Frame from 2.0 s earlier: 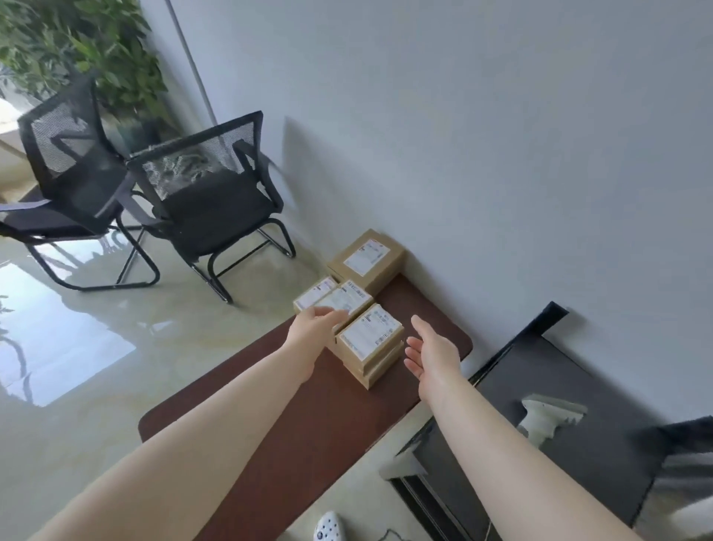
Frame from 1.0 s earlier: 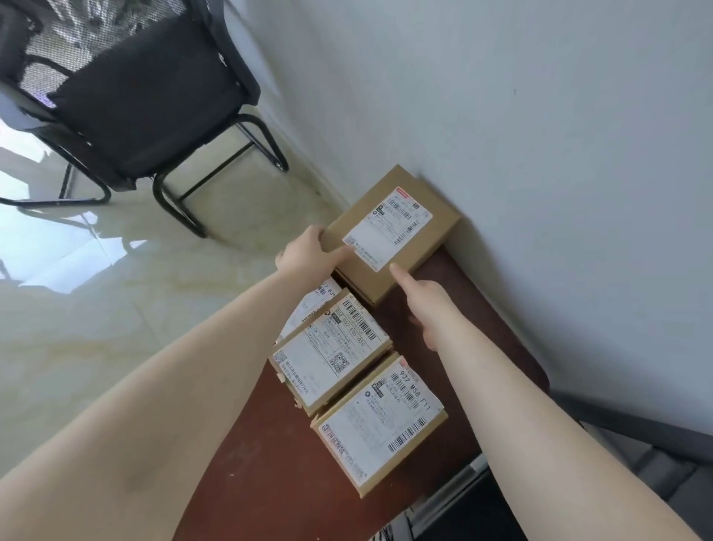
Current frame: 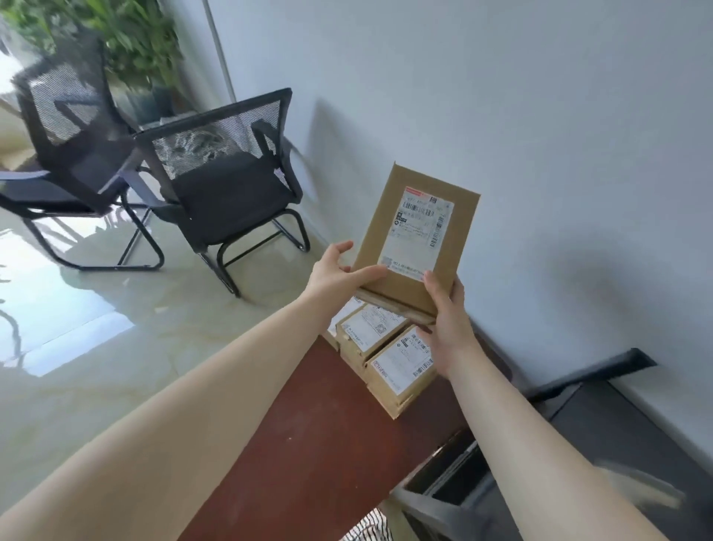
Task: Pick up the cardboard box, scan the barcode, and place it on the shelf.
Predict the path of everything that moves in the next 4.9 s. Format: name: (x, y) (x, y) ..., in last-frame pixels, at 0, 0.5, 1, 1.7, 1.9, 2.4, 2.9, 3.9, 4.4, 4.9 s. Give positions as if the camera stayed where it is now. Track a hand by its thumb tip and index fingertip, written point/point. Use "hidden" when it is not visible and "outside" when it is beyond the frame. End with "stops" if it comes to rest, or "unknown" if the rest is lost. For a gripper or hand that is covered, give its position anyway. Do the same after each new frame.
large cardboard box with white label: (417, 238) (485, 362) (536, 390) (494, 383) (487, 381) (470, 385) (484, 378) (496, 391) (538, 404) (562, 418)
gray corded barcode scanner: (638, 486) (638, 486) (622, 508) (624, 434) (608, 450) (605, 471) (616, 453) (649, 505) (631, 511) (639, 513)
left hand: (387, 268)/(355, 243) (478, 438)/(418, 330) (545, 439)/(467, 352) (492, 420)/(444, 346) (485, 423)/(430, 338) (466, 433)/(414, 338) (494, 428)/(422, 339) (512, 442)/(427, 353) (560, 458)/(469, 375) (593, 514)/(479, 391)
right hand: (422, 272)/(438, 264) (513, 449)/(504, 394) (637, 508)/(679, 529) (639, 457)/(640, 454) (677, 498)/(618, 471) (677, 539)/(637, 513) (670, 468)/(596, 450) (650, 496)/(653, 513) (628, 505)/(646, 533) (665, 498)/(658, 508)

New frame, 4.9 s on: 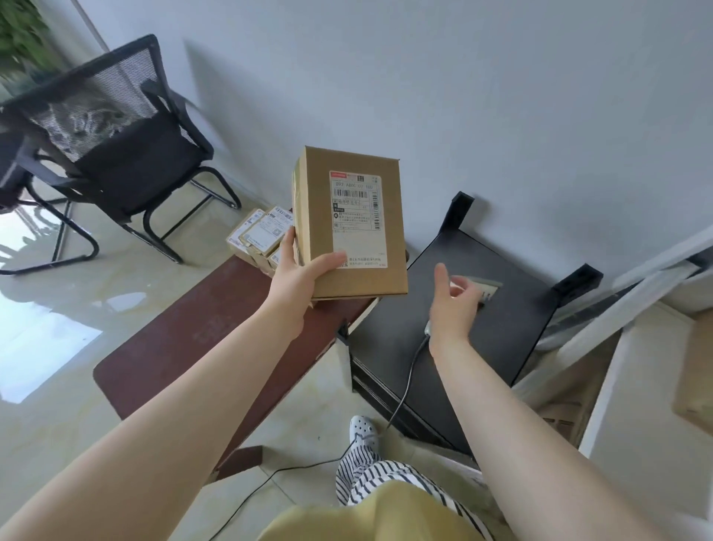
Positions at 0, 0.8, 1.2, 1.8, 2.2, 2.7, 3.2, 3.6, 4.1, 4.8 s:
large cardboard box with white label: (353, 223) outside outside hidden hidden hidden hidden outside outside hidden
left hand: (349, 258)/(304, 224) outside outside outside outside outside outside outside outside outside
right hand: (440, 265)/(450, 279) outside outside outside outside outside outside outside outside outside

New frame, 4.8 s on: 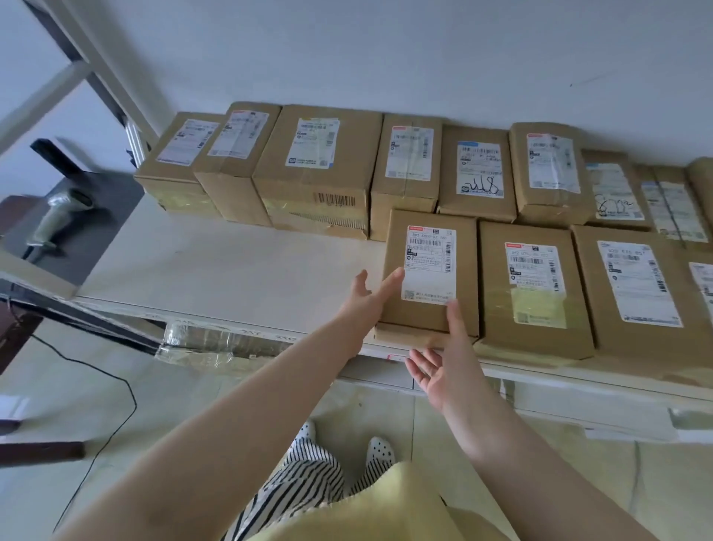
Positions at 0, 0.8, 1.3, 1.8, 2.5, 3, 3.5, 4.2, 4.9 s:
large cardboard box with white label: (430, 276) (299, 325) hidden hidden hidden hidden hidden hidden hidden
left hand: (401, 269)/(366, 270) (59, 416)/(65, 412) outside outside outside outside outside outside outside
right hand: (445, 298)/(431, 329) (138, 368)/(138, 376) outside outside outside outside outside outside (34, 218)/(70, 220)

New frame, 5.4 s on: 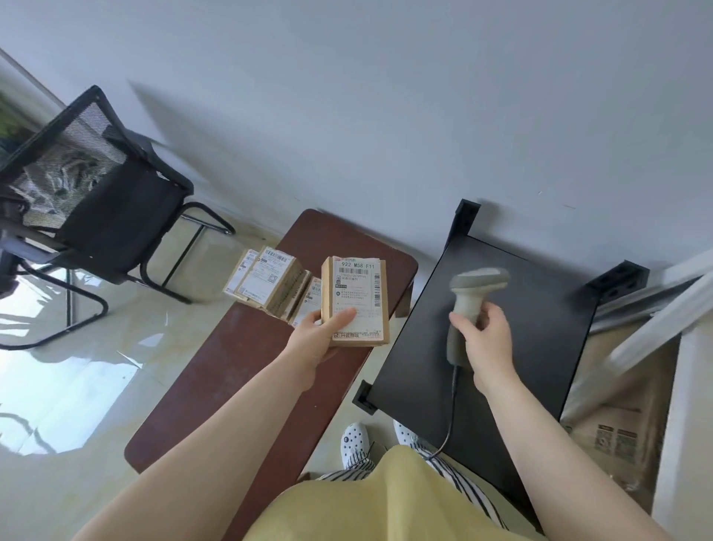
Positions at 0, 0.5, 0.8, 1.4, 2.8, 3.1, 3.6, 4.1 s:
gray corded barcode scanner: (468, 307) (407, 321) (393, 329) (394, 329) (397, 304) (482, 317) (486, 332) (490, 328)
small cardboard box with white label: (355, 300) (326, 294) (320, 295) (319, 296) (328, 288) (331, 296) (363, 303) (350, 328)
left hand: (355, 310)/(342, 312) (319, 309)/(307, 298) (311, 310)/(299, 293) (311, 311)/(299, 295) (332, 298)/(312, 297) (333, 305)/(319, 304) (367, 320)/(345, 310) (349, 362)/(335, 345)
right hand: (453, 313)/(468, 303) (408, 342)/(405, 329) (402, 353)/(395, 336) (403, 351)/(397, 335) (388, 301)/(388, 306) (470, 310)/(480, 323) (466, 325)/(494, 341) (453, 329)/(461, 346)

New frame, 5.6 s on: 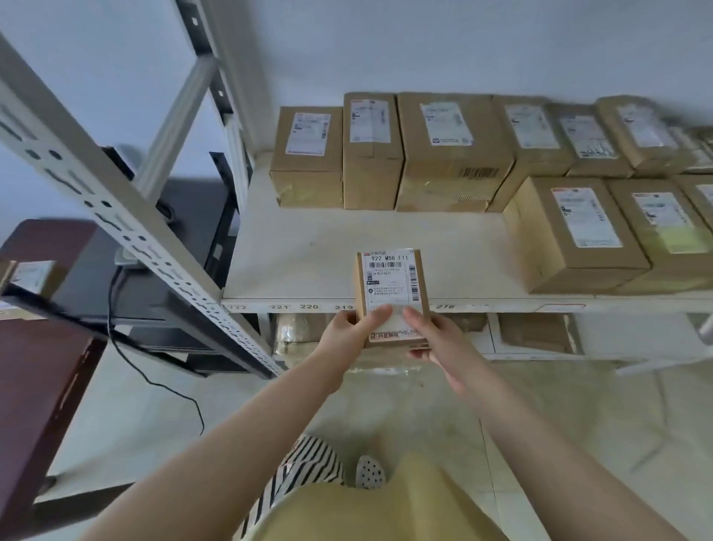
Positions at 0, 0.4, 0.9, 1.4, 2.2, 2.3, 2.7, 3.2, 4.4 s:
small cardboard box with white label: (392, 294) (450, 250) (503, 209) (511, 211) (513, 209) (513, 210) (508, 217) hidden hidden
left hand: (388, 303)/(375, 319) (447, 260)/(435, 282) (509, 210)/(479, 240) (503, 225)/(483, 234) (506, 206)/(471, 229) (496, 211)/(468, 230) (414, 254)/(415, 256) (153, 410)/(157, 413) outside
right hand: (400, 308)/(394, 310) (455, 258)/(453, 276) (499, 219)/(493, 229) (509, 222)/(495, 234) (510, 218)/(494, 234) (511, 217)/(491, 232) (443, 252)/(436, 270) (220, 355)/(220, 365) outside

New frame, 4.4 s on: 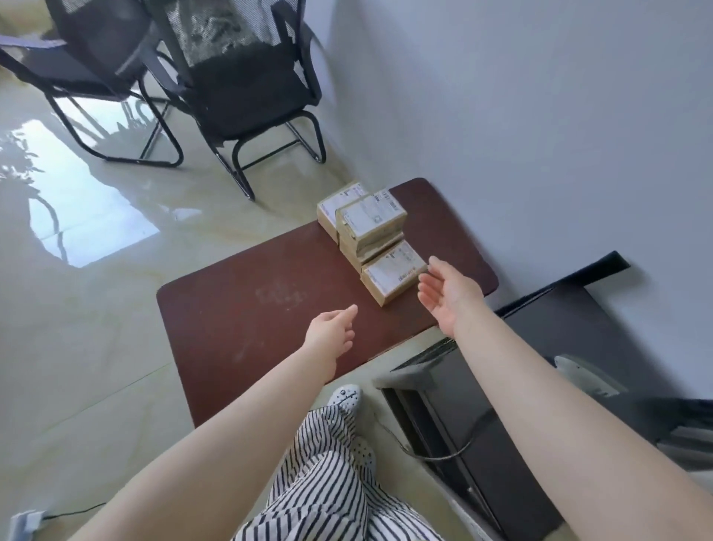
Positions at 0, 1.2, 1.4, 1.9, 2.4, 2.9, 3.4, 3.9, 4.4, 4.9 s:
gray corded barcode scanner: (585, 379) (585, 379) (585, 379) (585, 379) (559, 381) (576, 355) (552, 333) (573, 307) (551, 297) (565, 348)
small cardboard box with white label: (393, 271) (410, 255) (446, 246) (528, 294) (492, 293) (482, 289) (463, 271) (466, 261) (481, 262) (481, 271)
left hand: (355, 308)/(350, 314) (399, 259)/(380, 278) (433, 243)/(402, 253) (517, 290)/(498, 302) (484, 294)/(468, 304) (480, 289)/(451, 289) (453, 259)/(439, 261) (453, 259)/(446, 262) (484, 269)/(458, 266) (474, 276)/(450, 274)
right hand: (427, 258)/(424, 269) (440, 234)/(439, 247) (483, 222)/(480, 236) (581, 253)/(555, 274) (537, 370)/(569, 403) (566, 357)/(581, 360) (572, 359)/(552, 348) (598, 314)/(541, 306) (567, 288)/(534, 293) (567, 332)/(560, 349)

